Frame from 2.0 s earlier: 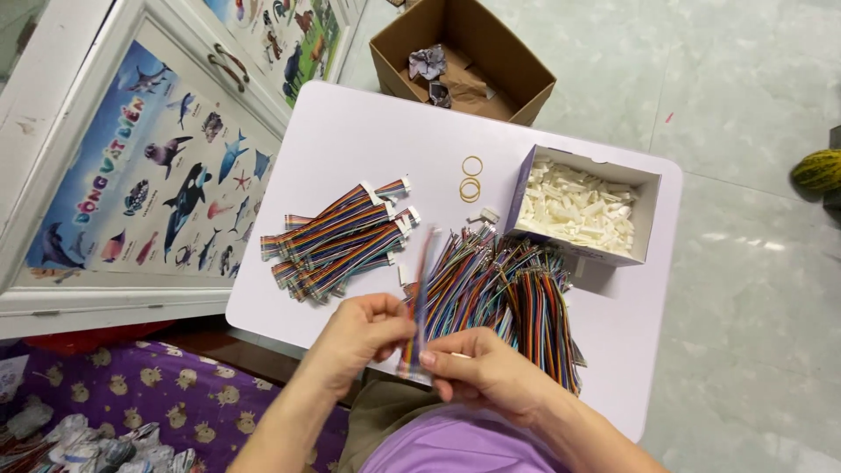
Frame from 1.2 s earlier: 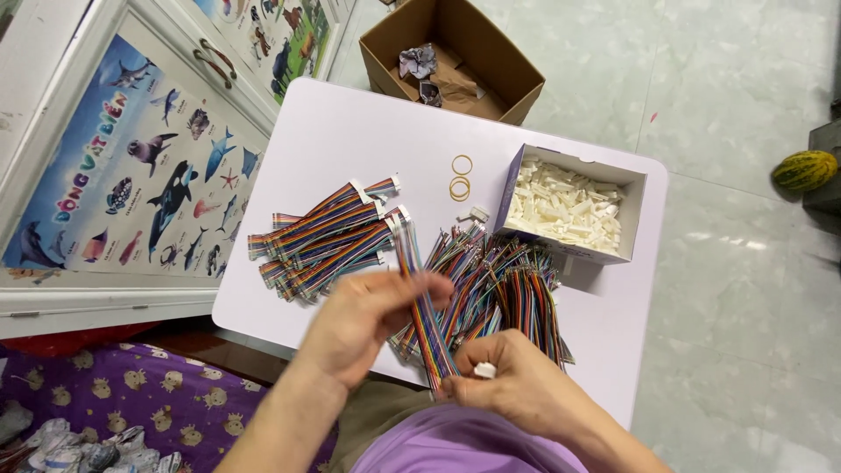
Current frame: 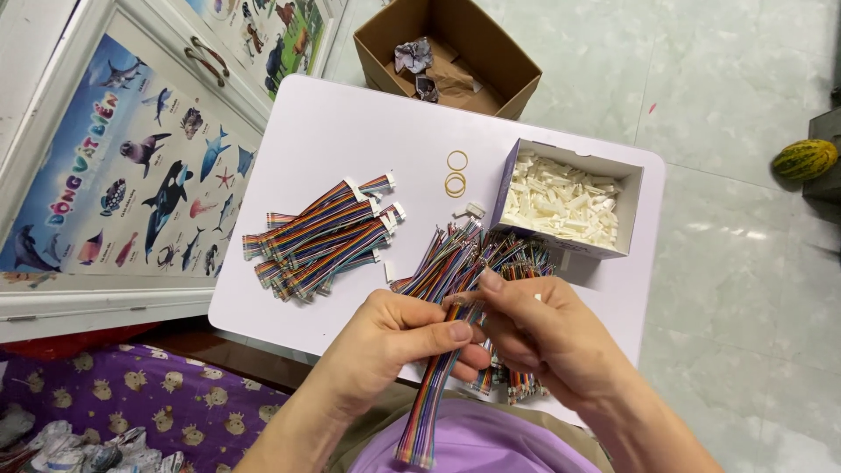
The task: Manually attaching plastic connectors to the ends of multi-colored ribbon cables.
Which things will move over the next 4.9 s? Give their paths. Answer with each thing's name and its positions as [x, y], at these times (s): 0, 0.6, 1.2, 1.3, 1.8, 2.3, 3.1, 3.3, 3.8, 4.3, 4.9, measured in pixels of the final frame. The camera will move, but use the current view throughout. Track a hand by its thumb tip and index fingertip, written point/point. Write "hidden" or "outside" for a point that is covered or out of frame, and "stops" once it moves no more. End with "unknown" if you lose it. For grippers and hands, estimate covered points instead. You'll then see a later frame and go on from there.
rainbow ribbon cable: [436, 378] [435, 379] [428, 382] [426, 387] [420, 368] [413, 385] [412, 381] [412, 381] [412, 376] [394, 379] [386, 372]
white plastic connector: hidden hidden hidden hidden hidden hidden [464, 330] [465, 332] [475, 349] [474, 334] [472, 337]
handful of white connectors: hidden hidden hidden hidden hidden [504, 331] [510, 367] [515, 362] [518, 357] hidden hidden
left hand: [461, 327]/[474, 339] [464, 332]/[477, 343] [457, 326]/[468, 339] [459, 329]/[466, 345] [454, 312]/[466, 323] [454, 346]/[464, 355] [455, 346]/[466, 353] [459, 349]/[469, 357] [456, 347]/[467, 354] [453, 353]/[458, 364] [453, 354]/[449, 368]
right hand: [494, 276]/[462, 317] [480, 282]/[459, 312] [492, 276]/[481, 334] [479, 286]/[455, 334] [494, 272]/[448, 277] [498, 305]/[468, 304] [477, 338]/[464, 333] [480, 335]/[468, 329] [484, 324]/[467, 332] [486, 332]/[476, 337] [485, 338]/[472, 334]

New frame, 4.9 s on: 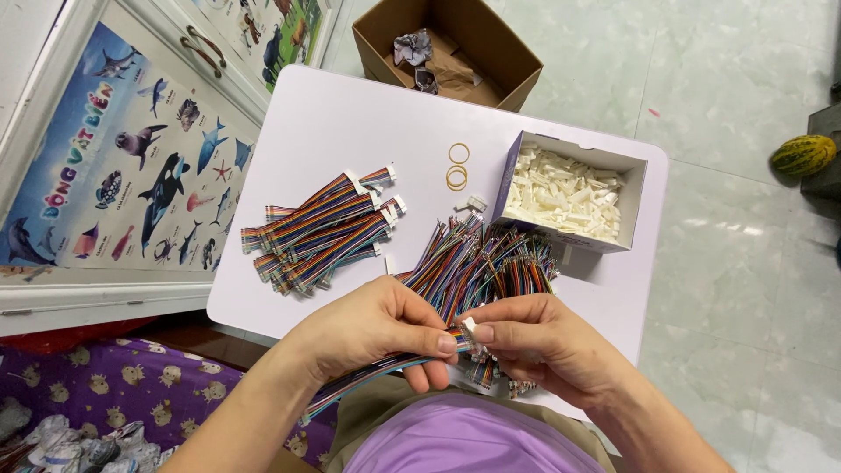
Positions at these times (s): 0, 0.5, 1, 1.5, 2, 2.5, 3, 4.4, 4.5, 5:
rainbow ribbon cable: [384, 364] [380, 367] [385, 368] [389, 364] [389, 370] [391, 351] [387, 334] [321, 244] [305, 226] [301, 206]
white plastic connector: [470, 328] [468, 330] [472, 331] [467, 317] [462, 329] [469, 309] [469, 301] [381, 206] [366, 205] [353, 209]
handful of white connectors: hidden hidden [515, 323] [506, 320] [505, 324] [510, 312] [508, 307] hidden hidden hidden
left hand: [451, 346]/[447, 360] [451, 352]/[447, 366] [453, 344]/[451, 360] [458, 338]/[452, 352] [450, 336]/[451, 359] [455, 326]/[448, 350] [451, 317]/[441, 313] [381, 240]/[375, 229] [356, 218]/[345, 209] [376, 301]/[366, 303]
right hand: [484, 330]/[470, 326] [480, 333]/[469, 328] [485, 333]/[474, 329] [474, 321]/[465, 317] [465, 334]/[459, 328] [477, 312]/[470, 311] [477, 304]/[471, 301] [504, 279]/[484, 272] [512, 271]/[495, 248] [443, 315]/[426, 322]

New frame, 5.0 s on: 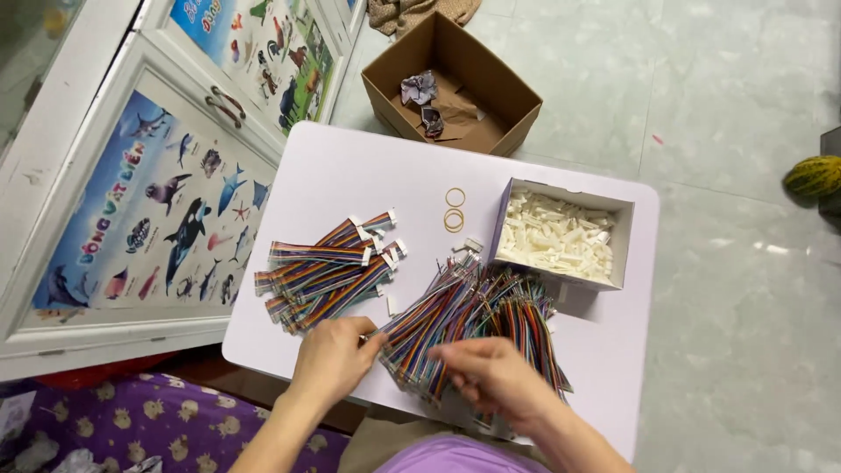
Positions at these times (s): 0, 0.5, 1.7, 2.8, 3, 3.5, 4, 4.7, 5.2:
rainbow ribbon cable: [410, 315] [450, 329] [414, 326] [413, 355] [410, 406] [400, 407] [389, 397] [382, 410] [388, 390]
handful of white connectors: hidden hidden [476, 399] [482, 428] hidden hidden hidden hidden hidden
left hand: [383, 336]/[374, 337] [431, 372]/[445, 361] [419, 340]/[434, 345] [412, 293]/[432, 299] [451, 362]/[462, 375] [445, 360]/[453, 375] [438, 352]/[445, 363] [436, 360]/[447, 373] [433, 342]/[446, 357]
right hand: [446, 351]/[431, 357] [448, 375]/[458, 393] [434, 399]/[435, 416] [432, 438]/[426, 432] [479, 330]/[449, 330] [470, 324]/[451, 346] [457, 336]/[439, 332] [465, 338]/[433, 347] [481, 316]/[432, 322]

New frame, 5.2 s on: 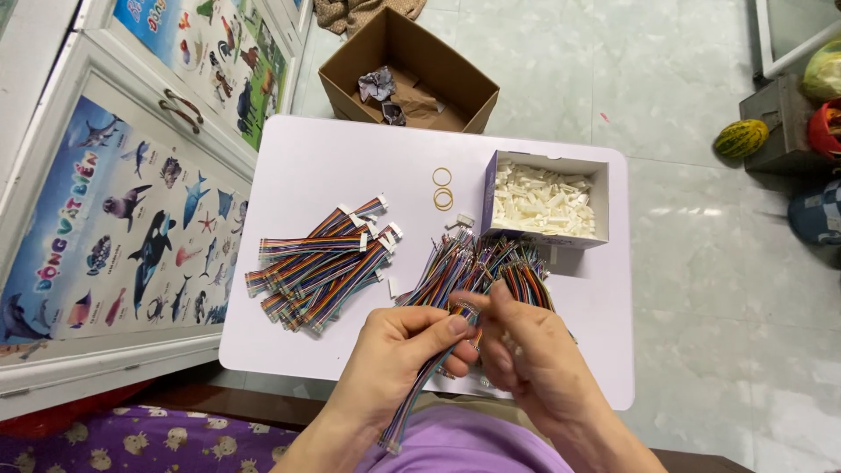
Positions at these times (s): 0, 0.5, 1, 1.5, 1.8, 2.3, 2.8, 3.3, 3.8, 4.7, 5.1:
rainbow ribbon cable: [419, 377] [411, 385] [411, 391] [408, 379] [395, 379] [391, 374] [385, 374] [387, 372] [388, 374] [388, 372] [390, 359]
white plastic connector: hidden hidden [469, 344] [474, 336] [477, 344] [475, 341] [474, 345] [471, 337] [473, 340] [463, 336] [463, 328]
handful of white connectors: hidden [499, 335] [511, 368] [522, 371] [527, 373] [528, 370] [523, 353] [518, 337] [518, 334] [508, 336] [506, 330]
left hand: [458, 321]/[471, 335] [450, 341]/[464, 352] [454, 352]/[463, 368] [461, 346]/[468, 360] [458, 357]/[457, 372] [457, 358]/[453, 371] [453, 361]/[449, 376] [458, 355]/[450, 370] [458, 356]/[453, 366] [459, 347]/[455, 365] [454, 345]/[447, 368]
right hand: [508, 286]/[455, 302] [483, 324]/[464, 306] [483, 343]/[471, 335] [486, 342]/[465, 336] [492, 346]/[468, 339] [490, 339]/[471, 340] [485, 351]/[471, 344] [482, 341]/[471, 337] [482, 337]/[473, 335] [470, 342]/[464, 343] [467, 337]/[462, 336]

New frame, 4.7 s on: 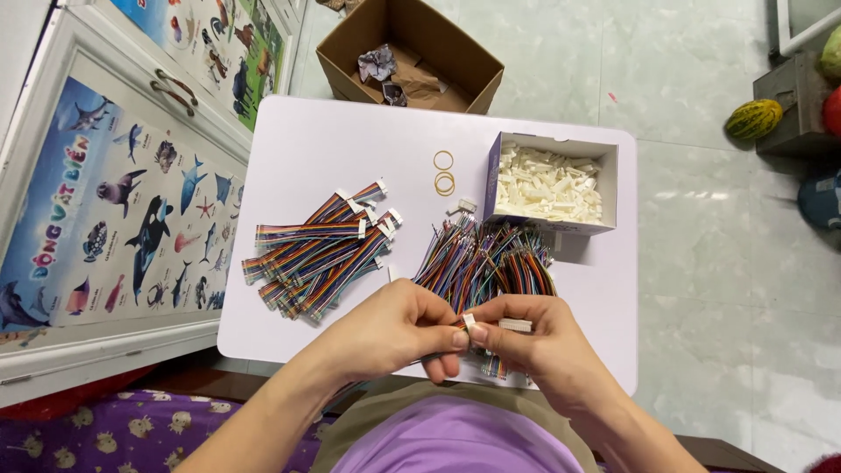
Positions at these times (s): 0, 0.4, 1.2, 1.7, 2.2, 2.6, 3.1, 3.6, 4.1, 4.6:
rainbow ribbon cable: [392, 361] [398, 348] [348, 279] [354, 284] stops
rainbow ribbon cable: hidden hidden hidden hidden [458, 281] [460, 288] [457, 280] [432, 311] [453, 364] [442, 358]
white plastic connector: [469, 326] [472, 318] [371, 228] [373, 238] stops
handful of white connectors: [515, 325] [513, 319] hidden hidden hidden hidden hidden [505, 380] hidden hidden
bunch of rainbow ribbon cables: [526, 276] [526, 276] [526, 276] [531, 310] [482, 301] [469, 273] stops
left hand: [464, 336]/[460, 354] [459, 334]/[452, 357] [378, 253]/[367, 232] [494, 320]/[484, 305] [456, 307]/[449, 296] [450, 313]/[438, 336] [473, 341]/[490, 330] [421, 248]/[440, 249] [481, 314]/[495, 320] [480, 312]/[494, 321]
right hand: [476, 331]/[470, 331] [473, 326]/[467, 325] [574, 276]/[562, 291] [531, 322]/[543, 328] [500, 290]/[527, 319] [481, 310]/[484, 335] [473, 350]/[477, 371] [463, 383]/[463, 397] [499, 278]/[478, 296] [487, 283]/[469, 292]

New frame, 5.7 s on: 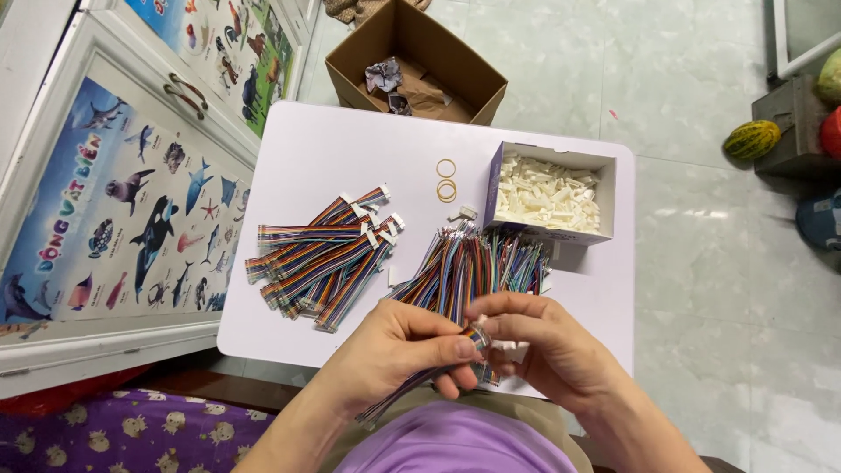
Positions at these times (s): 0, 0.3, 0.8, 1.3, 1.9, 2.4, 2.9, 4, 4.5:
rainbow ribbon cable: [420, 374] [415, 384] [396, 379] [389, 378] [390, 380] [388, 381] [388, 379] [382, 381] [387, 363]
handful of white connectors: [510, 346] [511, 345] [523, 362] [525, 366] [516, 353] [514, 343] [512, 334] [503, 330] [497, 331]
left hand: [465, 343]/[474, 354] [473, 356]/[483, 366] [458, 351]/[461, 372] [452, 355]/[453, 374] [453, 350]/[457, 367] [456, 353]/[456, 372] [457, 352]/[459, 366] [459, 352]/[460, 367] [455, 341]/[442, 364]
right hand: [487, 326]/[472, 319] [488, 335]/[468, 327] [498, 342]/[478, 332] [488, 344]/[470, 334] [492, 340]/[473, 331] [494, 345]/[473, 332] [493, 343]/[474, 331] [470, 342]/[464, 334] [461, 341]/[458, 334]

